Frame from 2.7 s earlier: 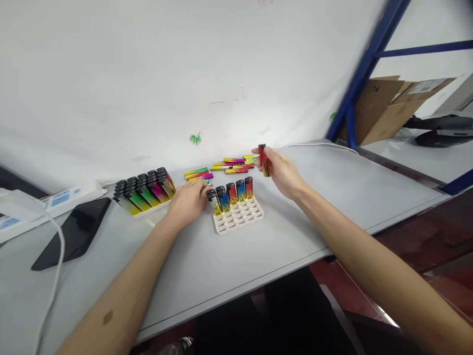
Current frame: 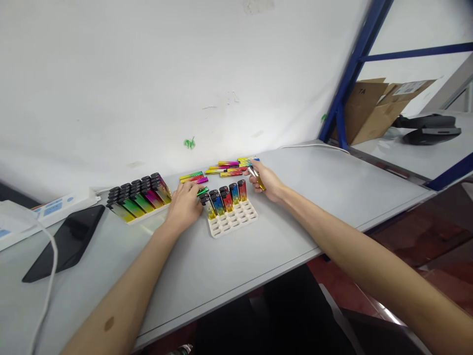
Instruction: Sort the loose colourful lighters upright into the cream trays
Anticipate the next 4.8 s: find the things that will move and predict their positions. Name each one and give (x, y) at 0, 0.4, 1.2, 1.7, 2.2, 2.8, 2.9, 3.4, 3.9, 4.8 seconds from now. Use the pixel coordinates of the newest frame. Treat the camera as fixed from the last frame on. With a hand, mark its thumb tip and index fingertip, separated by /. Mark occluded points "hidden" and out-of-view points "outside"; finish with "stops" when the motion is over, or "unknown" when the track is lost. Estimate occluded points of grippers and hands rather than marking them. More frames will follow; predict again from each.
silver and gold lighter: (257, 178) (257, 172) (260, 171) (254, 170) (235, 199) stops
green and gold lighter: (202, 191) (203, 192) (202, 193) (203, 191) (203, 188) (204, 188) (205, 185) (221, 182) (255, 172) (263, 172)
left hand: (200, 201)/(205, 190) (199, 204)/(205, 190) (197, 204)/(201, 189) (196, 200)/(200, 192) (196, 196)/(202, 187) (202, 200)/(206, 184) (204, 198)/(207, 184) (213, 200)/(213, 187) (202, 205)/(210, 193) (204, 205)/(212, 196)
right hand: (249, 161)/(248, 174) (253, 164)/(257, 176) (257, 163)/(260, 175) (251, 163)/(251, 165) (232, 201)/(235, 190) (240, 178)/(241, 183) (248, 166)/(247, 175) (240, 164)/(229, 192) (251, 164)/(251, 158) (260, 160)/(264, 175)

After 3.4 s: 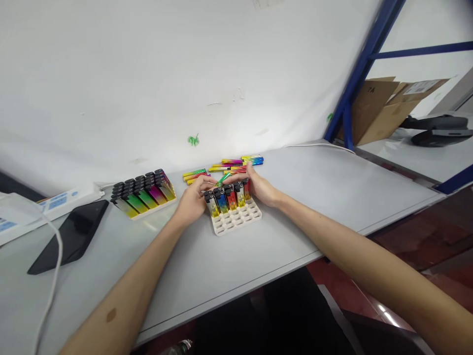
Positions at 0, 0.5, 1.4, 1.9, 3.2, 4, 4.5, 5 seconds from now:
green and gold lighter: (224, 179) (259, 170) (267, 170) (266, 171) (249, 192) stops
blue and gold lighter: (254, 163) (254, 163) (254, 163) (254, 163) (254, 163) (254, 163) (262, 168) (267, 167)
left hand: (216, 197)/(215, 184) (205, 202)/(213, 191) (206, 202)/(214, 193) stops
right hand: (244, 161)/(232, 189) (255, 162)/(255, 155) (264, 158)/(268, 173) (263, 161)/(266, 176) (253, 191)/(246, 181) (261, 170)/(259, 161) (264, 173)/(269, 172) (261, 157)/(261, 162)

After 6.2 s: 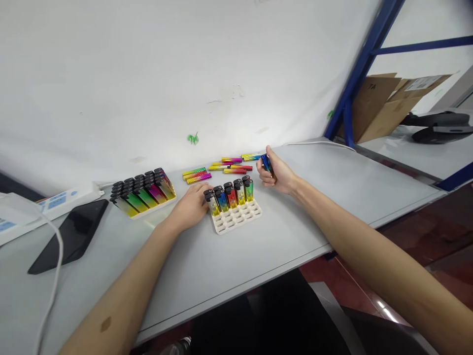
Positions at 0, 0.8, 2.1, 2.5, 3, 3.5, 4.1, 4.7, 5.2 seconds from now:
blue and gold lighter: (267, 165) (266, 164) (213, 204) (214, 207) stops
blue and gold lighter: (253, 158) (253, 158) (253, 158) (253, 158) (253, 158) (256, 160) (259, 162) (268, 158) (269, 159)
left hand: (208, 201)/(216, 192) (208, 201)/(215, 192) (215, 204)/(217, 202) (214, 205)/(217, 200) (211, 202)/(215, 201) (210, 201)/(216, 197) stops
right hand: (265, 143)/(261, 166) (262, 151)/(268, 169) (207, 215)/(208, 206) (214, 214)/(209, 205) (220, 212)/(216, 206) (226, 172)/(226, 175) (263, 167)/(266, 164) (267, 144)/(267, 160) (266, 147)/(270, 163)

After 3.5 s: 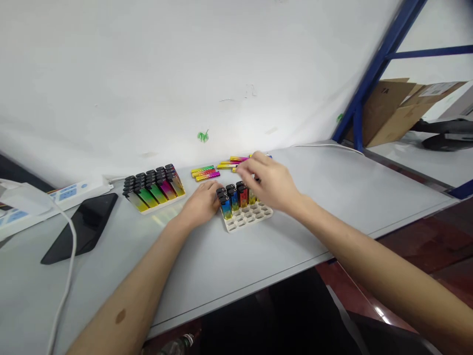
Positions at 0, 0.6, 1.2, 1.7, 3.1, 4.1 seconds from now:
blue and gold lighter: (264, 160) (267, 163) (279, 158) (280, 160) (236, 198) (234, 203)
right hand: (240, 170)/(238, 174) (271, 167)/(274, 164) (278, 144)/(277, 161) (278, 148)/(281, 164) (235, 204)/(237, 190) (238, 201)/(237, 198)

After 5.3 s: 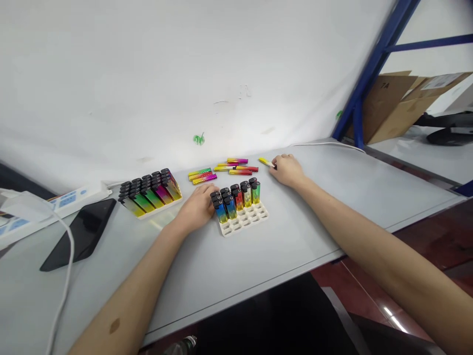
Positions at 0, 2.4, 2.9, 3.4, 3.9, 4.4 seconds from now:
silver and gold lighter: (267, 163) (259, 186) (240, 203) stops
magenta and gold lighter: (237, 161) (237, 161) (237, 161) (237, 161) (237, 161) (249, 156)
right hand: (272, 166)/(273, 164) (259, 175)/(256, 165) (243, 201)/(241, 195) (246, 192)/(245, 192) (254, 162)/(255, 159) (254, 152)/(256, 153)

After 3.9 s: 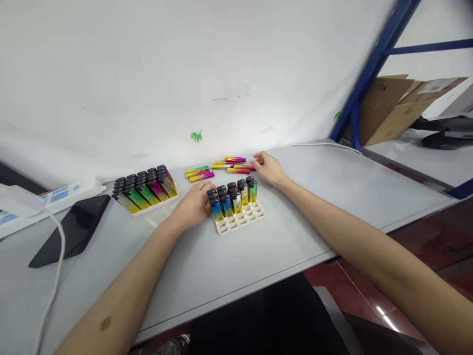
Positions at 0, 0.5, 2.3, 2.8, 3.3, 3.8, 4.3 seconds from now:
magenta and gold lighter: (236, 159) (247, 154) (268, 165) (271, 161) (247, 195) (246, 198) (245, 199)
right hand: (252, 160)/(253, 158) (252, 151)/(254, 152) (264, 159)/(269, 171) (266, 147)/(262, 150) (242, 200)/(245, 186) (243, 191)/(244, 186) (242, 197)/(243, 193)

